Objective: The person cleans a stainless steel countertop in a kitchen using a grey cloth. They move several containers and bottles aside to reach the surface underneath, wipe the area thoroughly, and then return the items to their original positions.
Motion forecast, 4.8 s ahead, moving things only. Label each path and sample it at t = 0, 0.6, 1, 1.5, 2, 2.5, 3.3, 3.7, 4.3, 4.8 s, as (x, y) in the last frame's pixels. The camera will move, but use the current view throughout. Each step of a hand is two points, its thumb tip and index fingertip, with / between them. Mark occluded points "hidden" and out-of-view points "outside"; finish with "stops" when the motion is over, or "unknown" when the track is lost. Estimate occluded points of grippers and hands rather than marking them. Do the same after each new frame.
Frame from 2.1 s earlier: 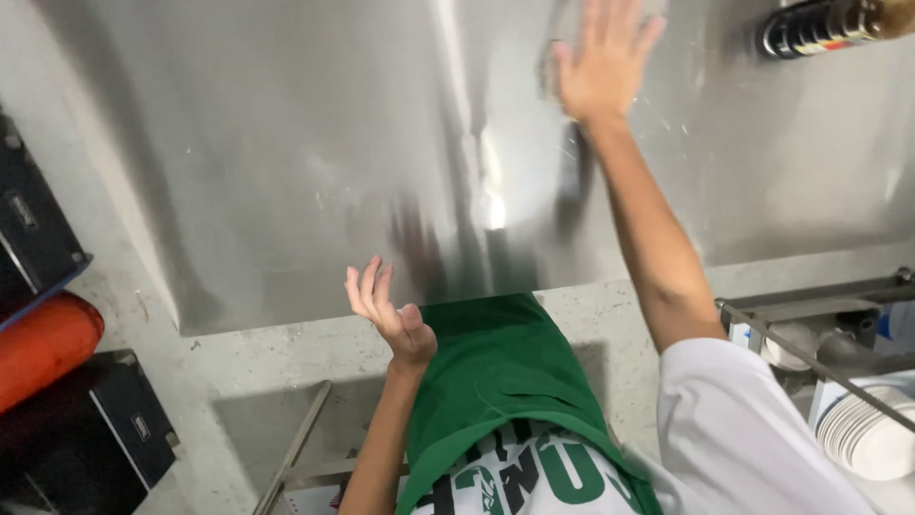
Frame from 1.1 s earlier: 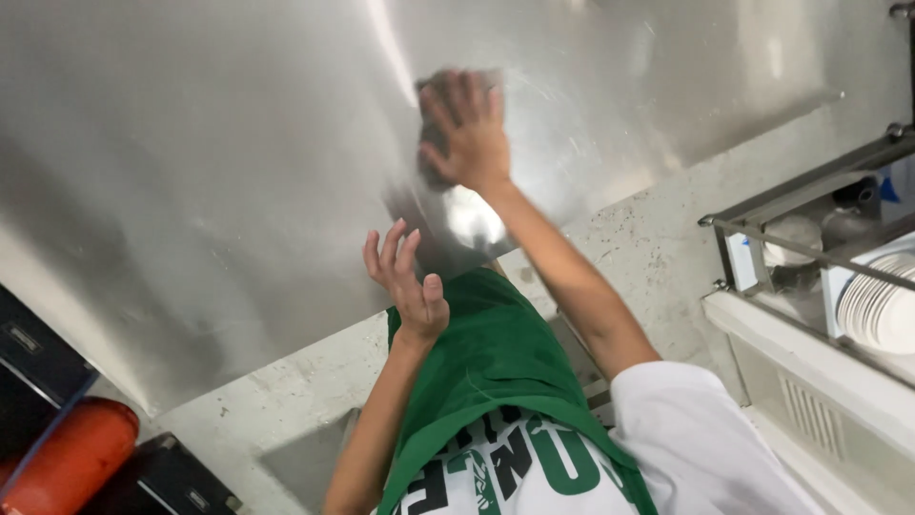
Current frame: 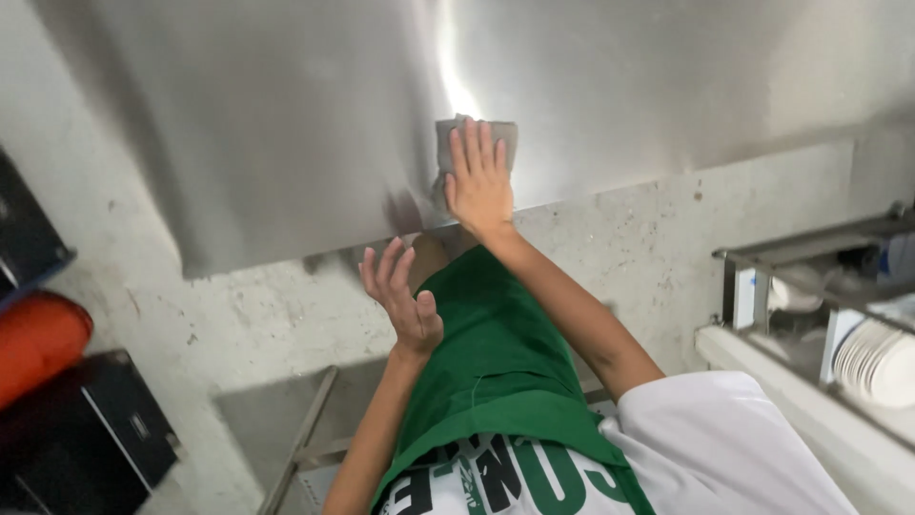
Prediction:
grey cloth: (476, 157) (250, 213) (188, 232) (299, 345) (261, 457) outside outside outside outside outside
left hand: (426, 293)/(411, 247) (322, 372)/(297, 344) (316, 409)/(290, 397) (299, 508)/(280, 496) outside outside outside outside outside outside
right hand: (447, 174)/(453, 130) (240, 241)/(211, 206) (186, 271)/(192, 248) (267, 359)/(291, 330) (228, 467)/(256, 445) outside/(182, 509) outside outside outside outside

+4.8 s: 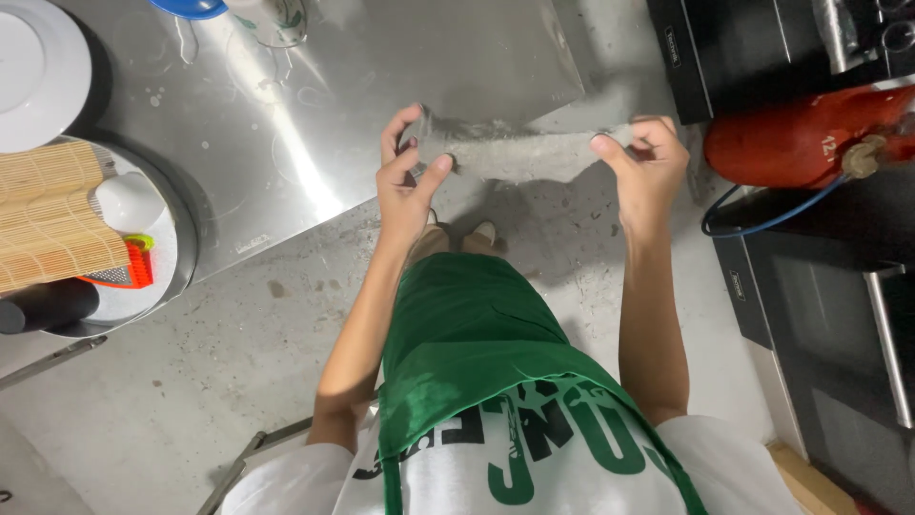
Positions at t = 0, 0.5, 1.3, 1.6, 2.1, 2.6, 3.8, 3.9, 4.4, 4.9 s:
grey cloth: (518, 153) (478, 121) (531, 116) (514, 83) (539, 54) (379, 99) (249, 172) (265, 175) (294, 90) (234, 91)
left hand: (451, 156)/(451, 144) (427, 144)/(427, 126) (527, 163)/(534, 119) (481, 184)/(488, 155) (428, 195)/(437, 169) (384, 200)/(392, 176) (282, 260)/(292, 249) (281, 255)/(293, 242) (247, 253)/(266, 239) (244, 256)/(262, 244)
right hand: (593, 141)/(616, 138) (520, 117)/(533, 68) (543, 126)/(544, 91) (482, 113)/(510, 58) (521, 37)/outside (343, 119)/(351, 69) (251, 196)/(217, 165) (272, 187)/(239, 183) (257, 122)/(288, 67) (247, 110)/(204, 83)

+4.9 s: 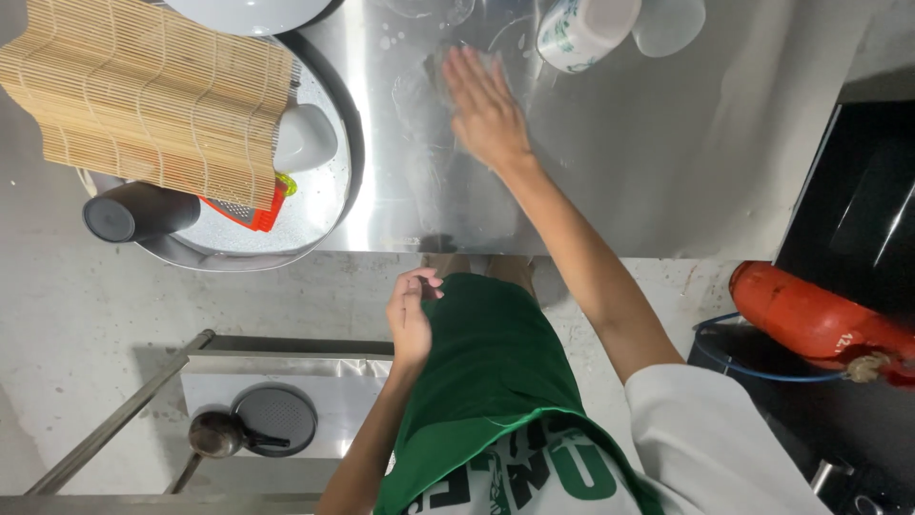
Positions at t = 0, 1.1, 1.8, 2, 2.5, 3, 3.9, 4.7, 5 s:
grey cloth: (469, 83) (485, 62) (438, 160) (443, 62) (502, 110) (746, 168) (716, 130) outside (749, 32)
left hand: (414, 282)/(434, 274) (394, 292)/(415, 281) (398, 279)/(423, 273) (395, 279)/(422, 274) (451, 277)/(477, 273) (596, 305)/(616, 303) (681, 204)/(698, 208) (714, 160)/(725, 161) (741, 185)/(751, 178)
right hand: (466, 106)/(447, 60) (466, 89)/(461, 34) (442, 173)/(408, 154) (431, 89)/(419, 44) (500, 137)/(486, 100) (714, 175)/(760, 135) (697, 159)/(704, 116) outside (735, 55)/(721, 29)

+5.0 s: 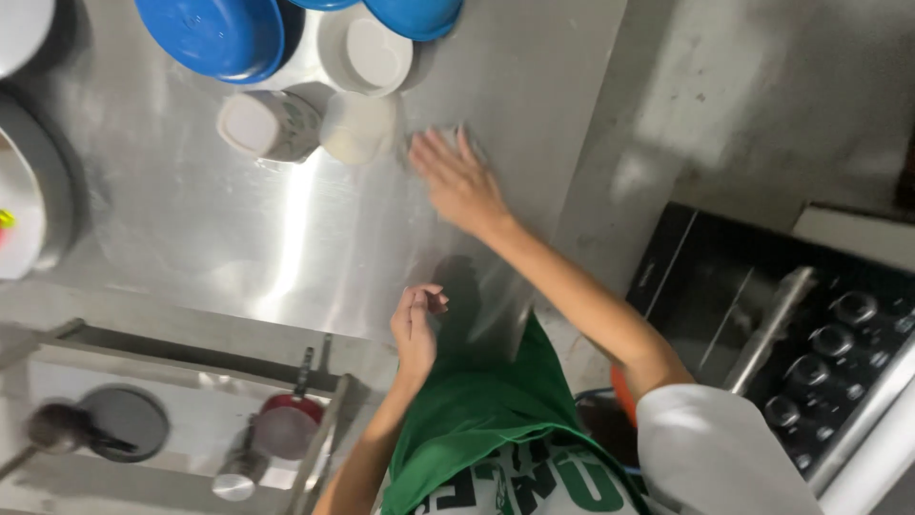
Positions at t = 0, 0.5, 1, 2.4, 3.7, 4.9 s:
grey cloth: (445, 157) (596, 33) (478, 322) outside outside outside
left hand: (418, 297)/(438, 291) (522, 319)/(545, 313) (521, 336)/(544, 320) (517, 123)/(546, 117) outside outside
right hand: (436, 175)/(413, 151) (577, 44)/outside (473, 363)/(451, 331) (511, 37)/outside outside outside

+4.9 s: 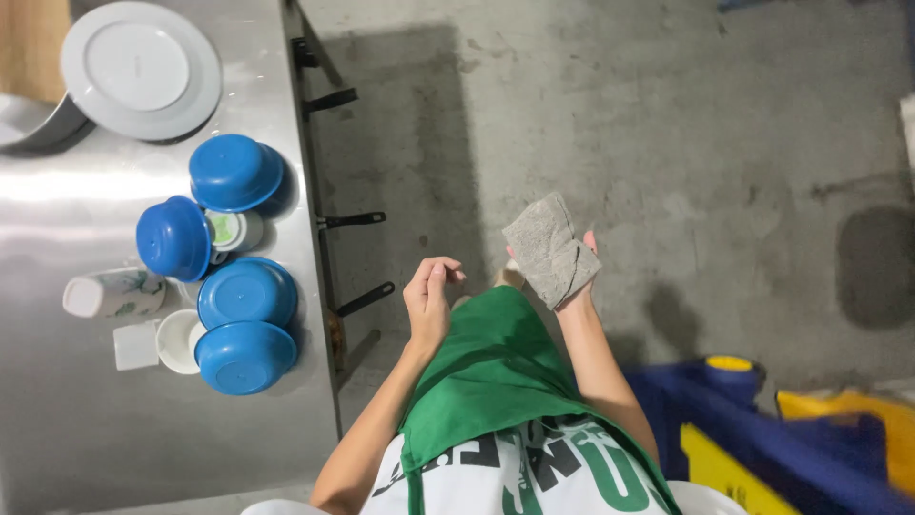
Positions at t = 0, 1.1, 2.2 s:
grey cloth: (550, 250) (351, 54) outside
left hand: (438, 265)/(460, 270) (379, 104)/(396, 94) (268, 57)/(273, 47)
right hand: (572, 228)/(537, 219) (335, 43)/(336, 48) outside

